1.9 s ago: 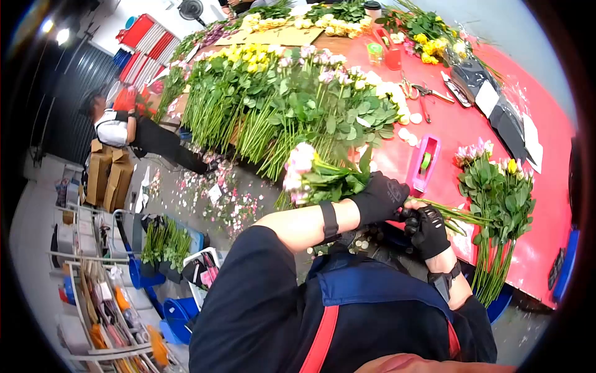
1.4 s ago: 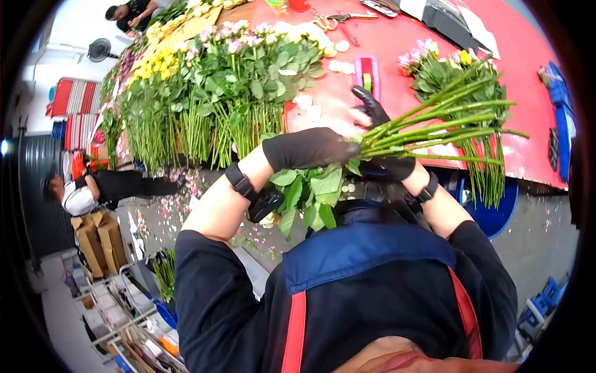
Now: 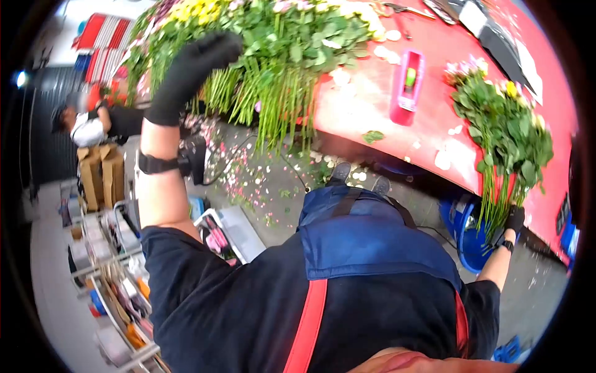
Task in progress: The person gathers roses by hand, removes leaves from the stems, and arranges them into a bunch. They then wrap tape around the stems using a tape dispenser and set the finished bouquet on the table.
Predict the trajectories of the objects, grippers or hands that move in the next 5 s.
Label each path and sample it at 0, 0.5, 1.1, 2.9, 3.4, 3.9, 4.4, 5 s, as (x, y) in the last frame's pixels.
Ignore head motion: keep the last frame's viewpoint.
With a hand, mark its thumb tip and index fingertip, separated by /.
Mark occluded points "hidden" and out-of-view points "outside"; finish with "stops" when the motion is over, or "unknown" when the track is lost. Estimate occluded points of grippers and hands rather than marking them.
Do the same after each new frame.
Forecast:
bunch of mixed roses: hidden hidden (282, 59) (153, 113) (164, 110) (169, 104) (247, 50) (261, 55)
left hand: (228, 50)/(234, 41) (252, 195)/(252, 190) (240, 79)/(247, 75) (143, 103)/(152, 96) (155, 102)/(163, 97) (170, 92)/(177, 88) (244, 45)/(253, 41) (265, 45)/(278, 44)
right hand: (509, 205)/(516, 205) (354, 121)/(354, 118) (270, 86)/(274, 80) (311, 45)/(314, 54) (327, 41)/(327, 50) (355, 67)/(366, 61) (334, 73)/(336, 77) (302, 84)/(312, 68)

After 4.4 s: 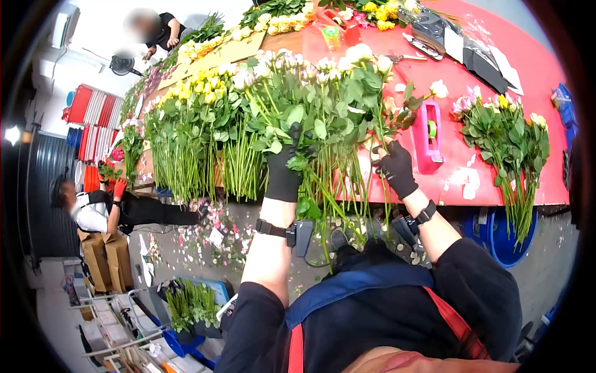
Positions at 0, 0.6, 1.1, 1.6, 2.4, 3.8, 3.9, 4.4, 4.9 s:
bunch of mixed roses: (293, 135) (307, 139) (328, 129) (291, 148) (193, 211) (163, 264) (164, 251) (163, 197) (164, 177)
left hand: (291, 130)/(296, 124) (313, 128)/(320, 124) (334, 141)/(338, 134) (293, 163)/(298, 159) (205, 223)/(206, 216) (166, 264)/(169, 257) (169, 252)/(173, 247) (162, 201)/(167, 198) (163, 180)/(168, 178)
right hand: (379, 146)/(380, 150) (360, 166)/(364, 148) (389, 138)/(384, 142) (371, 137)/(367, 133) (256, 169)/(258, 161) (187, 274)/(185, 269) (185, 263)/(187, 258) (202, 149)/(211, 150) (220, 138)/(228, 136)

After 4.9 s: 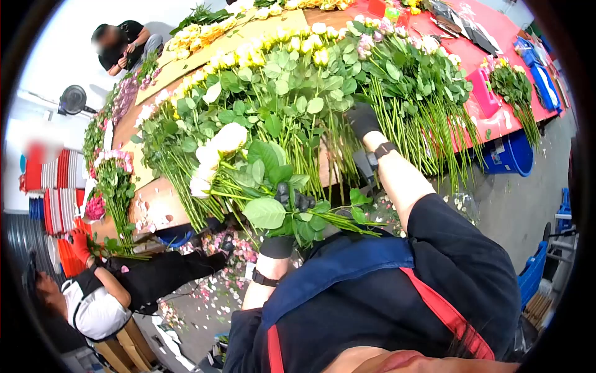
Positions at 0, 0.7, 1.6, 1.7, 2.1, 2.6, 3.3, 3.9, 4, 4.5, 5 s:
bunch of mixed roses: (270, 188) (255, 183) (224, 217) (224, 219) (209, 223) (196, 220) (205, 227) (185, 257) (185, 258) (190, 243) (274, 232)
left hand: (268, 195)/(283, 188) (253, 185)/(270, 179) (226, 216)/(238, 220) (230, 215)/(237, 228) (214, 227)/(217, 230) (207, 227)/(210, 222) (216, 245)/(222, 232) (192, 259)/(197, 250) (190, 260)/(196, 251) (196, 246)/(199, 240) (288, 256)/(301, 242)
right hand: (346, 110)/(350, 107) (388, 149)/(390, 147) (301, 149)/(311, 155) (304, 146)/(316, 157) (273, 139)/(290, 145) (276, 156)/(287, 148) (246, 257)/(233, 239) (166, 182)/(184, 176) (181, 170)/(186, 166) (193, 237)/(195, 233) (328, 283)/(327, 272)

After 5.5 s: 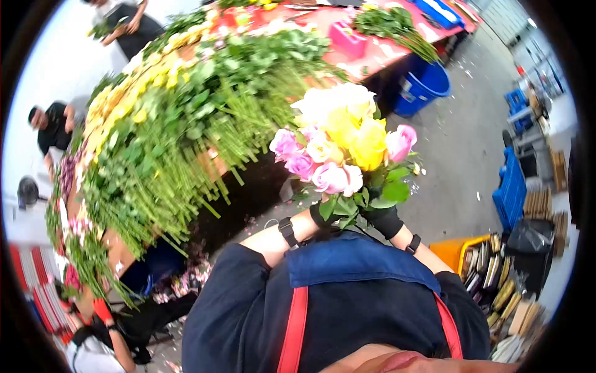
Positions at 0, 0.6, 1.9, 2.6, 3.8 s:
bunch of mixed roses: (349, 168) (419, 140) (357, 53) (365, 51) (363, 47)
left hand: (342, 185)/(359, 179) (431, 129)/(434, 131) (370, 43)/(366, 45) (386, 38)/(376, 35) (386, 37)/(378, 34)
right hand: (356, 199)/(355, 183) (418, 146)/(417, 139) (372, 25)/(373, 29) (380, 48)/(373, 43) (394, 36)/(387, 38)

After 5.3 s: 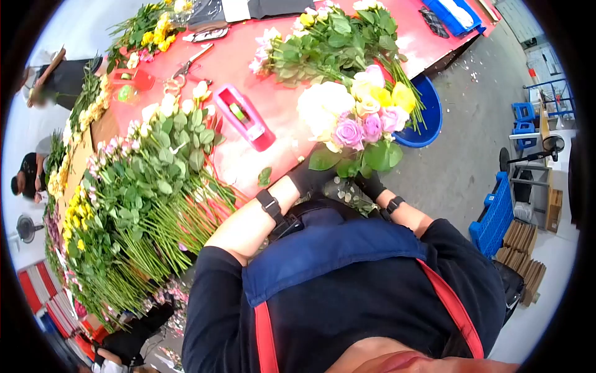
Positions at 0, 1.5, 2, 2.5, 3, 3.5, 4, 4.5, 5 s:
bunch of mixed roses: (356, 135) (347, 51) stops
bunch of cream roses: hidden hidden hidden (196, 166) (170, 159) (171, 192) (162, 184) (172, 168) (150, 189)
left hand: (351, 165)/(356, 145) (234, 201)/(237, 195) (206, 250)/(203, 238) (187, 269)/(193, 260) (178, 263)/(182, 256) (194, 211)/(189, 201) (186, 196)/(178, 194) (184, 185)/(177, 182) (144, 198)/(147, 188)
right hand: (348, 174)/(351, 165) (234, 194)/(237, 189) (203, 246)/(205, 235) (206, 176)/(214, 176) (199, 179)/(204, 182) (204, 167)/(215, 159) (210, 167)/(218, 162) (235, 167)/(240, 168) (218, 171)/(224, 174)

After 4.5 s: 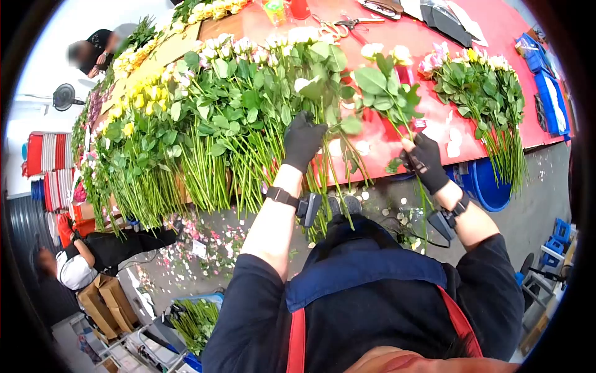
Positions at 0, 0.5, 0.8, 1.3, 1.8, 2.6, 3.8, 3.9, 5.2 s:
bunch of cream roses: (317, 103) (312, 106) (325, 100) (317, 124) (333, 119) (341, 131) (273, 198) (263, 193) (158, 248)
left hand: (322, 126)/(313, 120) (298, 111)/(305, 103) (324, 110)/(320, 88) (319, 143)/(301, 124) (352, 151)/(332, 126) (376, 171)/(346, 143) (298, 232)/(299, 214) (279, 220)/(282, 205) (161, 247)/(170, 239)
right hand: (404, 141)/(404, 145) (420, 136)/(419, 143) (440, 118)/(434, 126) (458, 108)/(457, 116) (352, 126)/(353, 123) (364, 155)/(369, 150) (358, 254)/(360, 246) (337, 260)/(340, 253) (194, 271)/(196, 265)

